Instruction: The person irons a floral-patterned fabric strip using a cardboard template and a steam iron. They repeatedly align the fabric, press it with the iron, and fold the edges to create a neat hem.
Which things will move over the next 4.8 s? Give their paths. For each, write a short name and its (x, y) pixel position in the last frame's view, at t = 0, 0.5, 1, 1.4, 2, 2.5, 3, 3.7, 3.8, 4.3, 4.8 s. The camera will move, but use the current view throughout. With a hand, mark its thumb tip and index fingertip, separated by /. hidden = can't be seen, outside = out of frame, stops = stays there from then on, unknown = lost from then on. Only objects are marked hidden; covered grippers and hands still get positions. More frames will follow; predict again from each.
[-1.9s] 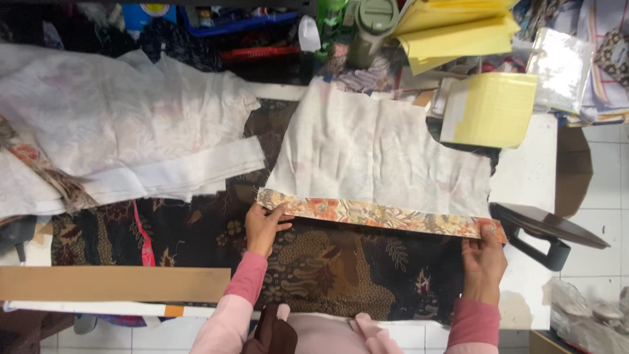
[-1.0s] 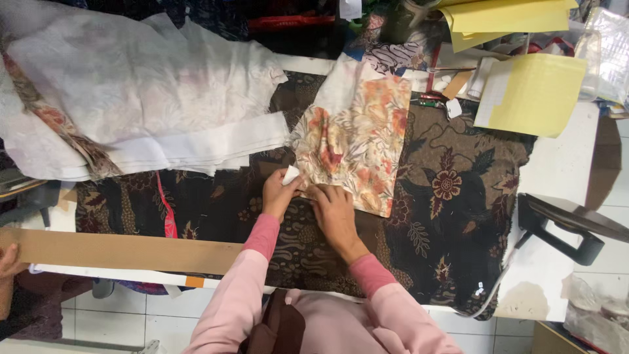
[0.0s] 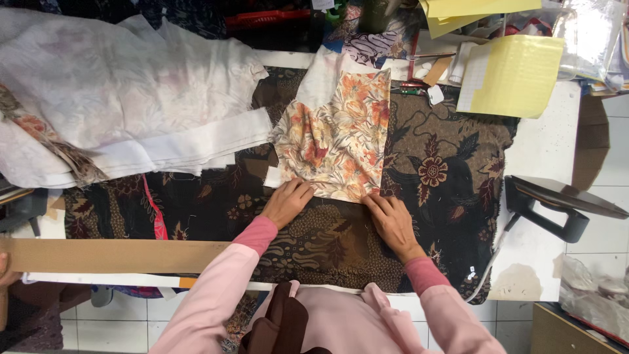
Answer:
floral fabric panel with white reverse: (336, 133) (350, 117) (422, 86) (426, 92) (382, 124) (383, 120) (391, 110) stops
floral fabric panel with white reverse: (147, 98) (147, 98) (147, 98) (147, 98) (147, 98) (147, 98) (147, 98) (111, 105) (107, 102) (141, 67) (302, 156)
left hand: (300, 197)/(308, 189) (301, 147)/(306, 139) (354, 4)/outside (353, 112)/(352, 110) (329, 149)/(335, 142) (338, 104)/(344, 93) (217, 186)/(213, 177) (195, 170)/(182, 149) (195, 167)/(181, 142) outside (175, 214)/(183, 204)
right hand: (373, 213)/(365, 197) (403, 167)/(402, 161) (527, 70)/(528, 67) (530, 135)/(529, 120) (442, 162)/(442, 156) (446, 108)/(462, 99) (306, 162)/(304, 153) (234, 130)/(234, 129) (230, 119)/(229, 117) (317, 41)/(301, 24) (406, 240)/(404, 226)

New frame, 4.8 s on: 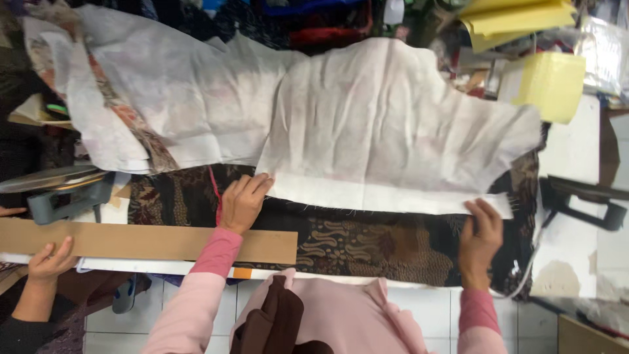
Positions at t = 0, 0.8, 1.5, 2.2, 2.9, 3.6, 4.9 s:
floral fabric panel with white reverse: (388, 138) (357, 178) (375, 167) stops
long brown cardboard template: (138, 242) (138, 242) (146, 248) (274, 223) (336, 208) (345, 209) (360, 211)
left hand: (262, 191)/(271, 182) (269, 241)/(276, 228) (250, 264)/(249, 251) (291, 235)/(309, 226) (278, 211)/(273, 205) (278, 216)/(273, 214) (260, 211)/(255, 217)
right hand: (470, 217)/(469, 203) (447, 220)/(442, 204) (272, 270)/(270, 247) (391, 235)/(386, 224) (465, 220)/(471, 212) (473, 215)/(489, 205) (473, 220)/(492, 210)

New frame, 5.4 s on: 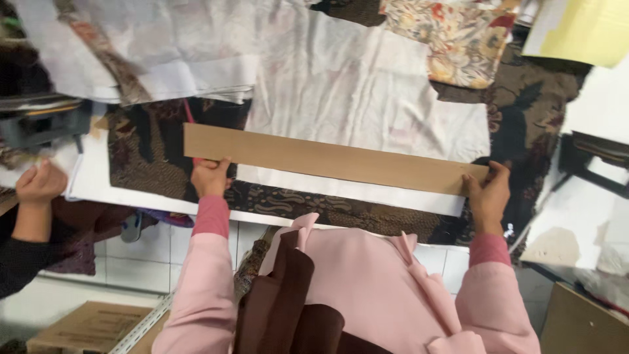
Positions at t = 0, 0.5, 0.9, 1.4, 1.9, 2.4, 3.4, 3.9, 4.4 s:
left hand: (229, 159)/(219, 166) (298, 196)/(297, 169) (297, 195)/(299, 173) (287, 177)/(293, 168) (286, 166)/(293, 160) (289, 160)/(292, 156) (302, 167)/(290, 159) (298, 163)/(268, 155) (305, 164)/(266, 147)
right hand: (466, 177)/(493, 165) (465, 175)/(490, 162) (458, 182)/(460, 171) (406, 210)/(430, 183) (432, 184)/(437, 181) (432, 185)/(440, 178) stops

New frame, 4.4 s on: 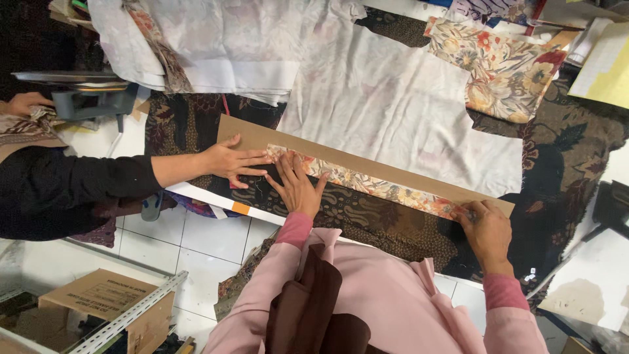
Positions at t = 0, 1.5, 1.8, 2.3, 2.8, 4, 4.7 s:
left hand: (328, 174)/(294, 153) (346, 184)/(292, 153) (342, 183)/(290, 153) (341, 182)/(289, 153) stops
right hand: (454, 215)/(465, 208) (457, 217)/(465, 211) (464, 214)/(474, 212) (470, 213)/(485, 214) (471, 218)/(471, 205) (403, 238)/(418, 203) (402, 237)/(417, 201)

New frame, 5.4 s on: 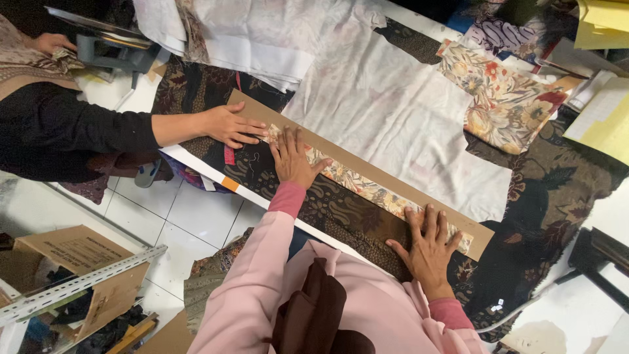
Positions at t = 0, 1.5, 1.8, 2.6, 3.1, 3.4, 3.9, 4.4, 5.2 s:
steam iron with dark handle: (602, 261) (602, 261) (602, 261) (602, 261) (602, 261) (602, 261) (602, 261) (602, 261) (500, 258)
left hand: (331, 162)/(296, 127) (331, 175)/(306, 155) (336, 172)/(303, 148) (357, 187)/(344, 172) (376, 203)/(346, 168) (375, 202)/(345, 169) (382, 205)/(386, 200) (405, 222)/(395, 198) (404, 223)/(393, 193)
right hand: (387, 244)/(409, 210) (388, 245)/(409, 211) (389, 245)/(411, 211) (395, 251)/(420, 216) (416, 258)/(444, 226) (418, 267)/(438, 235) (418, 266)/(440, 234) (423, 268)/(462, 237) (485, 269)/(508, 264)

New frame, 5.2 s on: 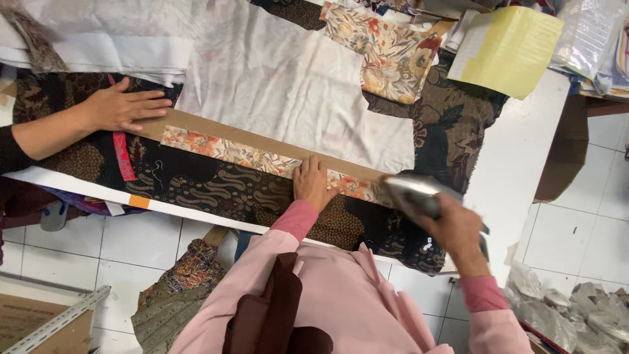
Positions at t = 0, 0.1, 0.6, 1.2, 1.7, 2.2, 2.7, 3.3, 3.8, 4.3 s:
steam iron with dark handle: (428, 200) (398, 210) (388, 201) (389, 200) (387, 202) (395, 198) (376, 207) (347, 191) (322, 185) (304, 178)
left hand: (338, 190)/(322, 164) (337, 190)/(320, 163) (306, 175)/(312, 163) (270, 174)/(270, 146) (267, 164)/(272, 149) (264, 161)/(271, 148) (268, 162)/(272, 147) (266, 161)/(270, 147) (264, 154)/(273, 142) (264, 149)/(272, 146)
right hand: (416, 213)/(434, 203) (384, 221)/(403, 212) (372, 211)/(391, 206) (373, 209)/(390, 204) (371, 207)/(389, 203) (382, 202)/(399, 196) (364, 217)/(384, 208) (331, 204)/(346, 195) (303, 197)/(320, 188) (287, 189)/(300, 177)

